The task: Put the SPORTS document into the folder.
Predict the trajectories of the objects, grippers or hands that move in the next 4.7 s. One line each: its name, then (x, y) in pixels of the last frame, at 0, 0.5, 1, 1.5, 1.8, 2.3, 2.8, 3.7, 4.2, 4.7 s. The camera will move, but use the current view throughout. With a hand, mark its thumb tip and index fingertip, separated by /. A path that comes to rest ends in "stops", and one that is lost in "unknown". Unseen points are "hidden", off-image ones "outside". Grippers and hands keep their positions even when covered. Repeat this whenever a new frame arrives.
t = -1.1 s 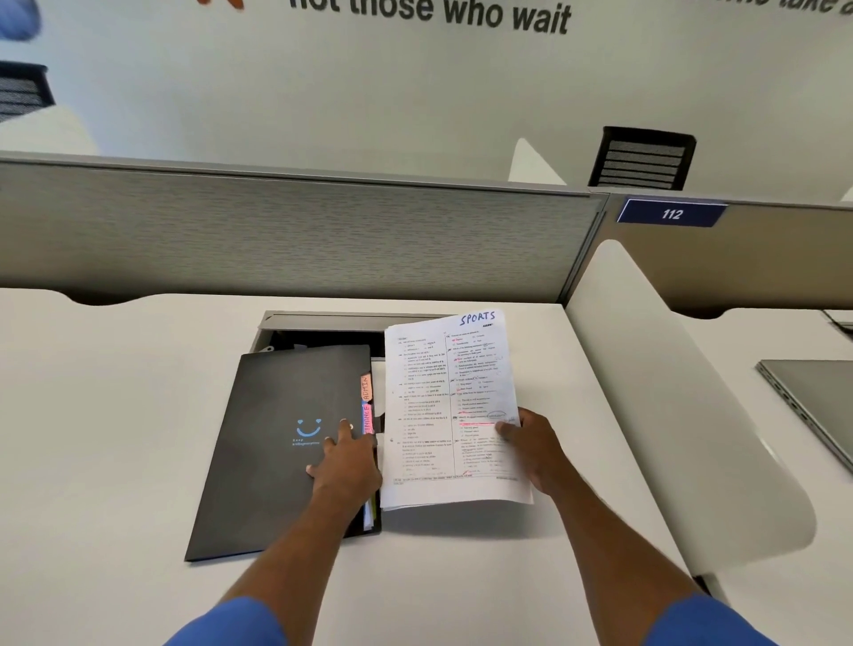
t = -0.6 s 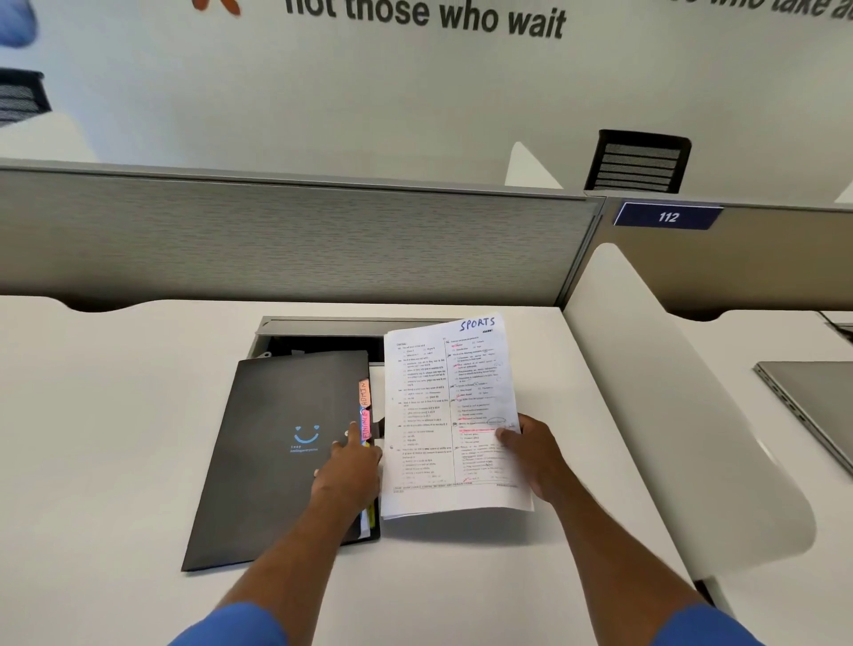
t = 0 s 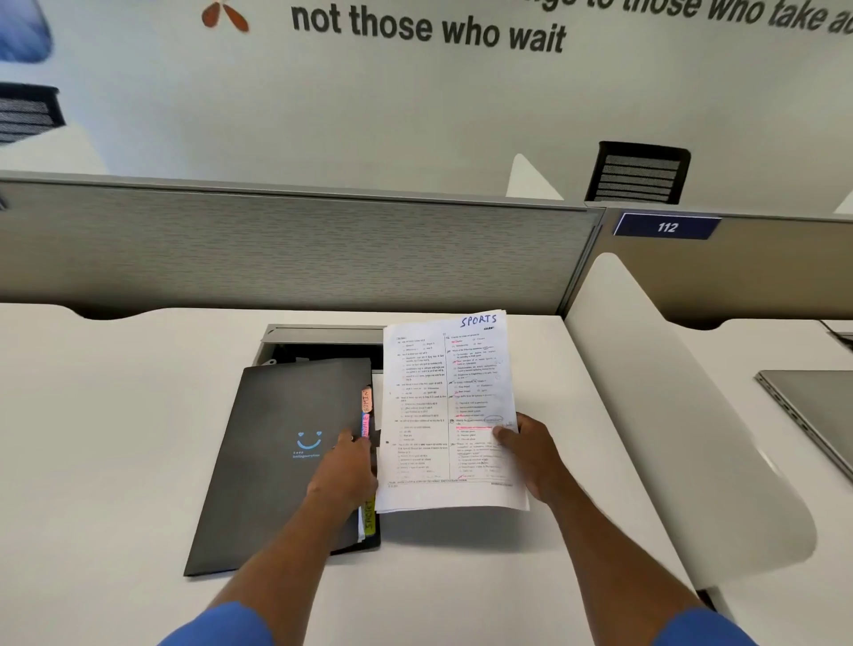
white printed SPORTS document: (449, 412) (430, 395) (438, 400) (444, 403) (445, 405) (432, 399) (398, 395) (367, 416) (344, 419) (347, 417)
black folder with blue smiley: (291, 459) (270, 451) (273, 453) (275, 456) (276, 457) (269, 451) (256, 449) (249, 446) (263, 444) (278, 442)
left hand: (361, 466)/(363, 455) (329, 441)/(341, 426) (359, 465)/(337, 440) (345, 468)/(344, 431) (349, 469)/(358, 453) (331, 457)/(339, 438) (309, 448)/(317, 420) (299, 441)/(303, 402) (315, 440)/(324, 404) (334, 439)/(327, 400)
right hand: (493, 433)/(484, 423) (475, 413)/(467, 406) (483, 420)/(475, 413) (487, 427)/(477, 420) (489, 426)/(479, 419) (479, 418)/(470, 412) (448, 408)/(440, 405) (419, 410)/(412, 415) (357, 427)/(356, 421) (340, 445)/(341, 440)

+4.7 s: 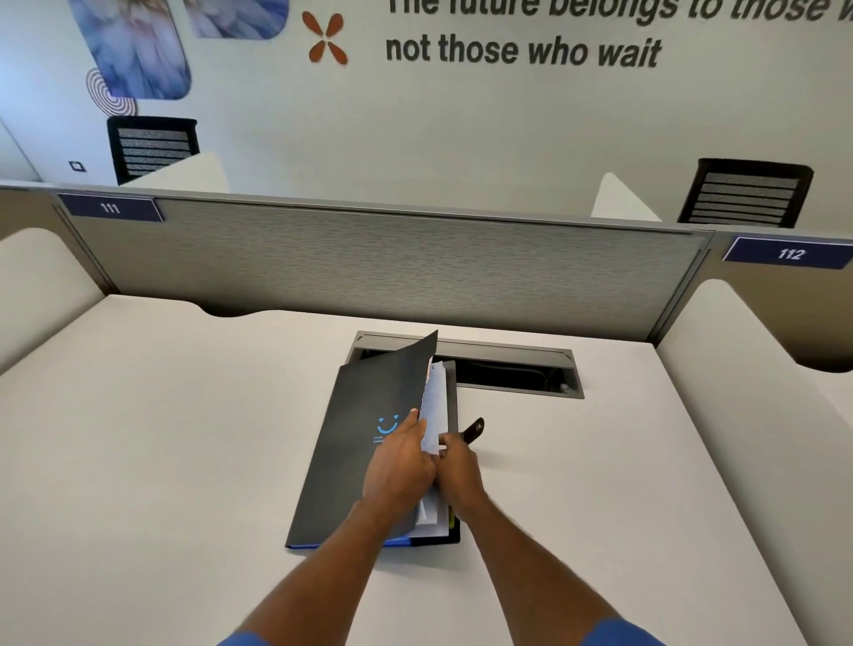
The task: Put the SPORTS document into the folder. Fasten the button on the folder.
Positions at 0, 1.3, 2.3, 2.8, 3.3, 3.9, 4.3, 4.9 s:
black folder with blue smiley: (373, 442) (383, 453) (381, 454) (381, 452) (380, 453) (469, 460) (517, 482) (516, 484)
left hand: (425, 445)/(418, 408) (441, 482)/(412, 471) (426, 479)/(408, 464) (431, 478)/(410, 459) (385, 449)/(321, 440) (457, 449)/(397, 444) (497, 475)/(436, 453) (488, 475)/(434, 446)
right hand: (427, 452)/(427, 447) (454, 435)/(455, 428) (428, 471)/(435, 454) (425, 451)/(431, 446) (435, 448)/(445, 455) (540, 468)/(532, 454) (587, 486)/(583, 484) (563, 474)/(586, 450)

